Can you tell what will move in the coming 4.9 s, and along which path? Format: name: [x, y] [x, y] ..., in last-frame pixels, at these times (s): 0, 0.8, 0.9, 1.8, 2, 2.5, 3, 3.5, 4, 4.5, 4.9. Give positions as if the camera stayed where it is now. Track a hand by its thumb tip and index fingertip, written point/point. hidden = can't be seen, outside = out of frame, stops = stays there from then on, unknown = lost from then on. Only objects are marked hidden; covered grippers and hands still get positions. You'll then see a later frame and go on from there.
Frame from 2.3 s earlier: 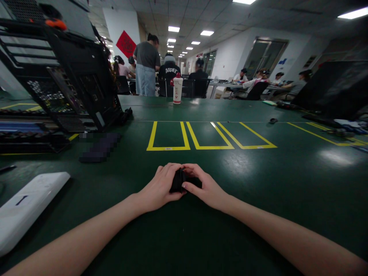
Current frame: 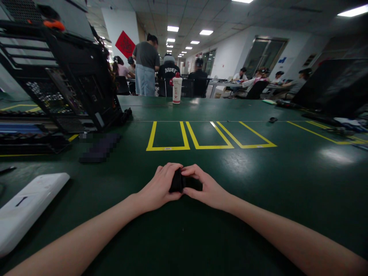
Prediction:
right hand: [185, 191]/[181, 177] [184, 183]/[182, 176] [183, 183]/[181, 172] [184, 191]/[181, 175] [185, 184]/[182, 177] [185, 188]/[182, 178] [185, 192]/[181, 176] [184, 190]/[181, 175] [183, 184]/[180, 172] [184, 184]/[183, 178] [185, 191]/[181, 176]

